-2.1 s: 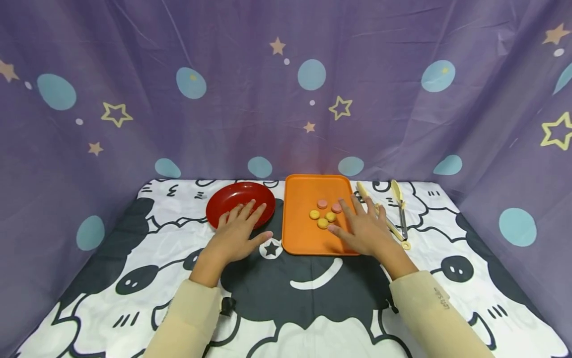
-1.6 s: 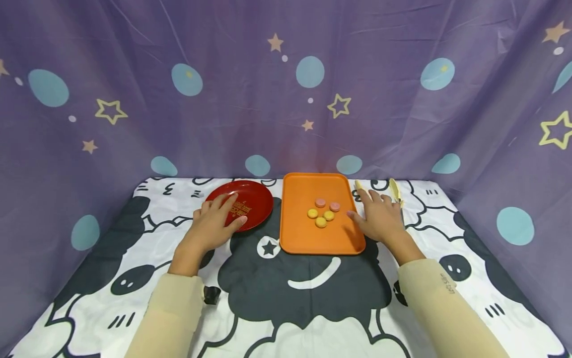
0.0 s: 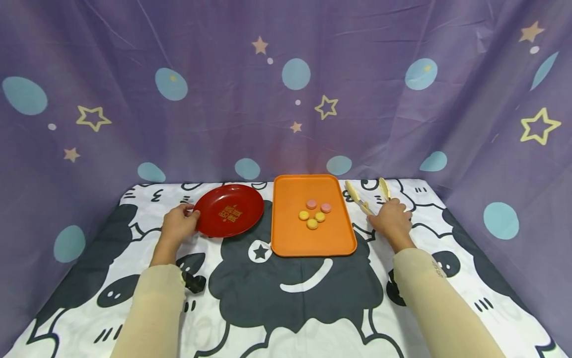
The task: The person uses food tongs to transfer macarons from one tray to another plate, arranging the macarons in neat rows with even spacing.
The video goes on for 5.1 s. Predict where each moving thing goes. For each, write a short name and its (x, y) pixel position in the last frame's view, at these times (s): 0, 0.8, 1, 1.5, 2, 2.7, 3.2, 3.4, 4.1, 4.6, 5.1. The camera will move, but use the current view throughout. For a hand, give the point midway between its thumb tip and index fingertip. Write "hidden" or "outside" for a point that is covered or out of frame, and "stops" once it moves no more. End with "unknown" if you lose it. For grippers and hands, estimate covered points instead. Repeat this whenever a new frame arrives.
yellow food tongs: (379, 211) (379, 212) (379, 211) (379, 211) (378, 209) (375, 197) (372, 197) (370, 202) (367, 211) stops
right hand: (375, 213) (372, 215) (372, 215) (374, 213) (373, 212) (370, 203) (369, 205) (368, 206) (365, 213) stops

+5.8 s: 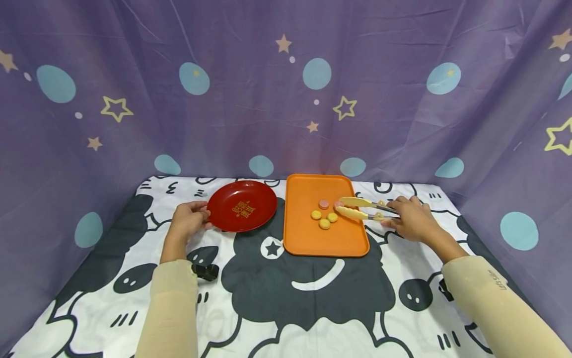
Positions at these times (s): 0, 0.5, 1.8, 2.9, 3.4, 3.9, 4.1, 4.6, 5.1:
yellow food tongs: (380, 211) (373, 199) (326, 181) (298, 191) (295, 192) (290, 193) (289, 194) (290, 192) (300, 187)
pink macaron: (339, 206) (332, 193) (286, 181) (261, 195) (260, 197) (257, 201) stops
right hand: (376, 213) (370, 202) (323, 185) (295, 196) (292, 198) (288, 202) (287, 202) (287, 200) (297, 193)

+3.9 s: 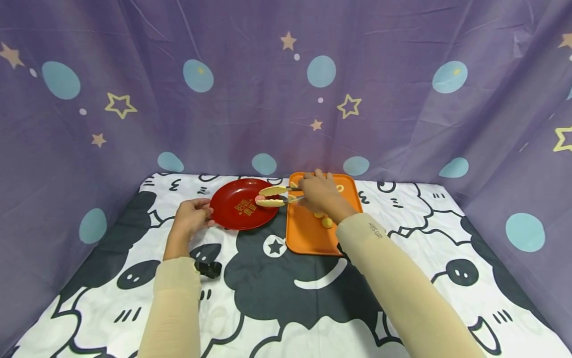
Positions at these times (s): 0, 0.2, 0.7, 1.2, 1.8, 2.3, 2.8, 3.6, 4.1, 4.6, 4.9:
yellow food tongs: (293, 192) (292, 192) (293, 191) (304, 186) (321, 187) (341, 191) (361, 202) (383, 219) (384, 216) (381, 216) (379, 216)
right hand: (291, 200) (290, 201) (290, 199) (300, 192) (318, 189) (336, 194) (357, 207) (379, 222) (381, 221) (378, 221) (377, 221)

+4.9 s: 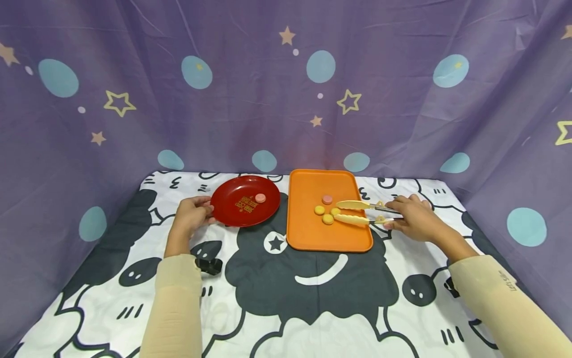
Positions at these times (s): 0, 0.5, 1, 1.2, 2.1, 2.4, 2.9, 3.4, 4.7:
yellow food tongs: (380, 212) (379, 213) (380, 213) (381, 213) (374, 198) (368, 192) (346, 187) (323, 185) (291, 188)
yellow macaron: (335, 212) (335, 212) (336, 212) (336, 212) (329, 199) (323, 193) (301, 187) (279, 189) (251, 193)
right hand: (377, 217) (376, 218) (377, 218) (378, 218) (371, 202) (365, 196) (342, 190) (319, 189) (287, 192)

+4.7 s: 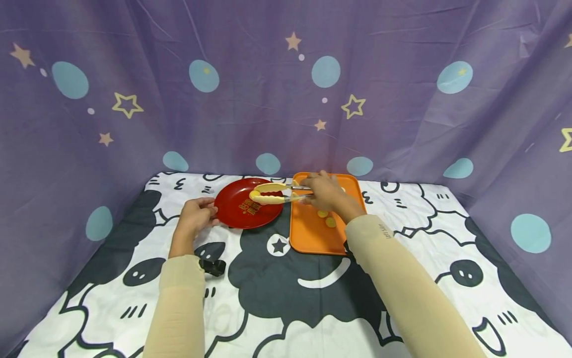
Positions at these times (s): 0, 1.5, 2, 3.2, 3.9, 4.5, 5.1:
yellow food tongs: (295, 191) (286, 191) (294, 188) (324, 189) (344, 194) (362, 199) (372, 202)
right hand: (291, 194) (283, 196) (292, 192) (320, 193) (341, 197) (358, 203) (369, 205)

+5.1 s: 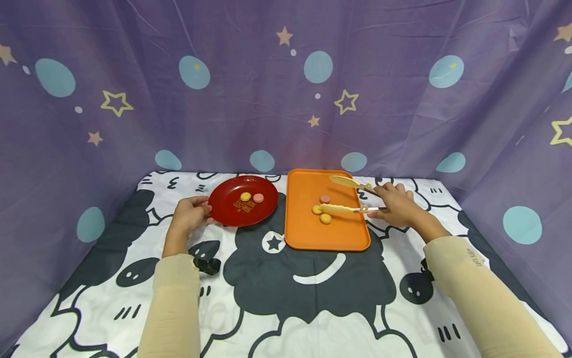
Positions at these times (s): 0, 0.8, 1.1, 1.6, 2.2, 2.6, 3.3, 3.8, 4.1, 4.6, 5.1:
yellow food tongs: (366, 198) (365, 200) (364, 200) (365, 200) (368, 199) (364, 196) (348, 187) (326, 182) (313, 184) (291, 184) (276, 186)
pink macaron: (324, 198) (324, 198) (324, 198) (325, 198) (327, 197) (324, 194) (307, 188) (286, 187) (272, 189) (252, 188) (237, 189)
right hand: (363, 202) (363, 203) (363, 204) (363, 205) (365, 203) (361, 200) (345, 190) (324, 186) (309, 188) (288, 188) (273, 188)

